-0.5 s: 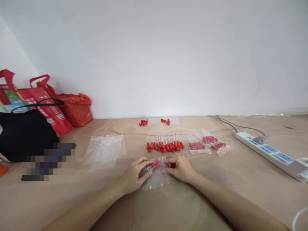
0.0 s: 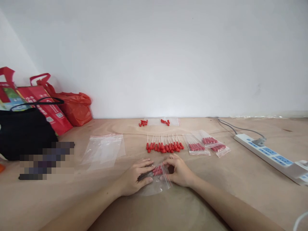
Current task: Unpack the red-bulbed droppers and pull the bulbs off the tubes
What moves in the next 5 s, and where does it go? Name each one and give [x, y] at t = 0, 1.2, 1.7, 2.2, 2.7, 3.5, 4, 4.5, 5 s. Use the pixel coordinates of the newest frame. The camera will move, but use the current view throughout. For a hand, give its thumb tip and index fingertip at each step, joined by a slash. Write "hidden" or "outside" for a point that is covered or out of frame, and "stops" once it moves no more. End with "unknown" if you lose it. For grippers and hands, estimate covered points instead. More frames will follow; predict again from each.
clear zip bag: [154, 180] hidden [153, 172] [149, 178] [134, 176] [108, 155] [104, 158] stops
clear zip bag: [195, 144] [195, 144] [195, 144] [195, 144] [195, 144] [196, 145] [200, 140] [154, 179] [142, 178]
bunch of red-bulbed droppers: [157, 171] [170, 167] [183, 138] [158, 146] [159, 147] hidden hidden hidden hidden
right hand: [160, 181]/[161, 169] [171, 173]/[173, 165] [185, 137]/[187, 134] [158, 142]/[155, 142] [158, 147]/[158, 146] [196, 149]/[196, 152] [202, 137]/[201, 141] [162, 159]/[165, 163] [160, 170]/[165, 159]

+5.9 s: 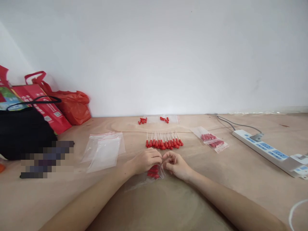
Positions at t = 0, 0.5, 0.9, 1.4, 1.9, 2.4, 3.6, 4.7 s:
clear zip bag: [148, 175] [148, 175] [148, 177] [144, 174] [150, 168] [150, 169] [148, 171] [151, 169]
bunch of red-bulbed droppers: hidden hidden hidden hidden hidden [162, 164] [161, 168] [193, 135]
left hand: [160, 161]/[160, 167] [158, 161]/[157, 167] [160, 167]/[154, 171] [149, 159]/[156, 162] [151, 173]/[155, 159] stops
right hand: [164, 166]/[164, 159] [164, 166]/[160, 170] [161, 168]/[164, 173] [163, 171]/[164, 173] [157, 181]/[155, 164] [158, 174]/[160, 165] [162, 175]/[156, 166] [190, 136]/[192, 135]

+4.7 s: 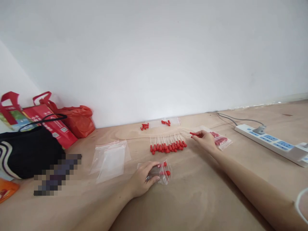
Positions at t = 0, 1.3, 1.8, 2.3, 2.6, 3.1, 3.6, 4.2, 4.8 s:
clear zip bag: [157, 173] [158, 173] [157, 175] [159, 174] [158, 174] [161, 173] [144, 170] [111, 162] [112, 163]
clear zip bag: [210, 133] [210, 133] [210, 133] [210, 133] [210, 133] [210, 133] [203, 132] [205, 131] [167, 178]
bunch of red-bulbed droppers: [195, 135] [186, 143] [186, 143] hidden hidden hidden hidden hidden hidden
bunch of red-bulbed droppers: [166, 172] [164, 171] [168, 170] [182, 143] [178, 139] [174, 146] hidden hidden hidden
left hand: [159, 177]/[161, 165] [156, 174]/[159, 167] [157, 179]/[161, 163] [156, 178]/[159, 163] [154, 170]/[153, 167] [158, 174]/[163, 170] [140, 163]/[138, 163] [104, 158]/[99, 157] [149, 165]/[143, 166]
right hand: [193, 136]/[194, 136] [165, 178]/[163, 166] [170, 175]/[168, 173] [186, 137]/[187, 136] [178, 137]/[176, 138] [174, 143]/[171, 143] [203, 141]/[204, 137] [208, 124]/[207, 122] [164, 164]/[166, 162]

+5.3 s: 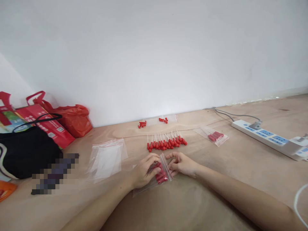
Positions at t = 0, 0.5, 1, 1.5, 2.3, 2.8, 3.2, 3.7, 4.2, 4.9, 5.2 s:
clear zip bag: [153, 175] [153, 176] [150, 177] [149, 178] [153, 172] [154, 172] [154, 171] [154, 172] [155, 172] [148, 179] [147, 172]
bunch of red-bulbed droppers: hidden hidden hidden hidden hidden hidden [160, 170] [165, 168] [174, 153] [156, 154] [143, 147]
left hand: [159, 170]/[161, 166] [162, 164]/[165, 168] [162, 166]/[162, 169] [162, 170]/[159, 174] [154, 184]/[156, 162] [155, 182]/[154, 163] [156, 180]/[155, 164] [153, 181]/[153, 166] [151, 180]/[152, 166] [155, 152]/[160, 155] [147, 142]/[147, 147]
right hand: [168, 169]/[167, 159] [168, 170]/[167, 165] [166, 172]/[167, 174] [166, 173]/[168, 176] [164, 177]/[162, 169] [162, 185]/[159, 173] [161, 183]/[157, 173] [167, 177]/[163, 168] [176, 156]/[173, 152] [162, 166]/[154, 163] [164, 160]/[161, 157]

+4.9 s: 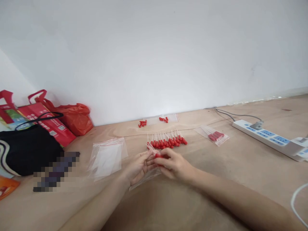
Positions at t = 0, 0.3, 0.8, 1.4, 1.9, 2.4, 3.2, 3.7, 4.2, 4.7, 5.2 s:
clear zip bag: [147, 178] [147, 171] [146, 170] [146, 170] [148, 171] [152, 172] [154, 174] [155, 170] [149, 179] [145, 173] [144, 174]
bunch of red-bulbed droppers: [155, 153] [143, 146] [144, 145] [144, 145] [144, 146] [144, 146] [144, 146] [144, 146] [144, 146] hidden hidden
bunch of red-bulbed droppers: [153, 163] [153, 163] [153, 163] [153, 163] [153, 163] [154, 165] [166, 165] [176, 132] [155, 163] [145, 135] [145, 135]
left hand: [154, 151]/[159, 154] [146, 142]/[146, 146] [152, 141]/[146, 144] [148, 140]/[144, 142] [143, 157]/[144, 153] [150, 176]/[152, 162] [150, 180]/[155, 163] [149, 174]/[150, 158] [156, 154]/[155, 154] [153, 138]/[148, 135] [151, 140]/[149, 137]
right hand: [162, 165]/[154, 162] [163, 159]/[161, 156] [164, 163]/[163, 165] [164, 168]/[166, 171] [162, 167]/[167, 170] [161, 172]/[155, 169] [165, 173]/[163, 168] [176, 135]/[174, 131] [158, 177]/[150, 173] [158, 183]/[154, 177] [158, 182]/[156, 178]

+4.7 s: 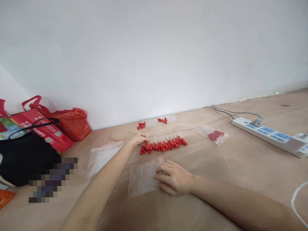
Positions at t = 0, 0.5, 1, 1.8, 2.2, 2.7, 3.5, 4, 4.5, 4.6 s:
clear zip bag: [145, 178] [144, 178] [152, 174] [144, 179] [144, 179] [145, 178] [146, 185] [123, 172] [108, 162] [107, 163]
bunch of red-bulbed droppers: [144, 138] [144, 138] [131, 148] [130, 148] [140, 149] stops
left hand: [152, 141]/[147, 137] [150, 142]/[148, 139] [155, 173]/[158, 162] [136, 148]/[131, 148] [147, 147]/[141, 148] [146, 147]/[141, 148] [148, 174]/[146, 165] unknown
right hand: [159, 187]/[155, 181] [159, 186]/[157, 182] [159, 183]/[159, 177] [159, 183]/[161, 179] [159, 183]/[161, 179] [159, 183]/[161, 179] [160, 184]/[158, 179] [204, 134]/[208, 129] [209, 136]/[216, 135] [211, 133]/[216, 134]

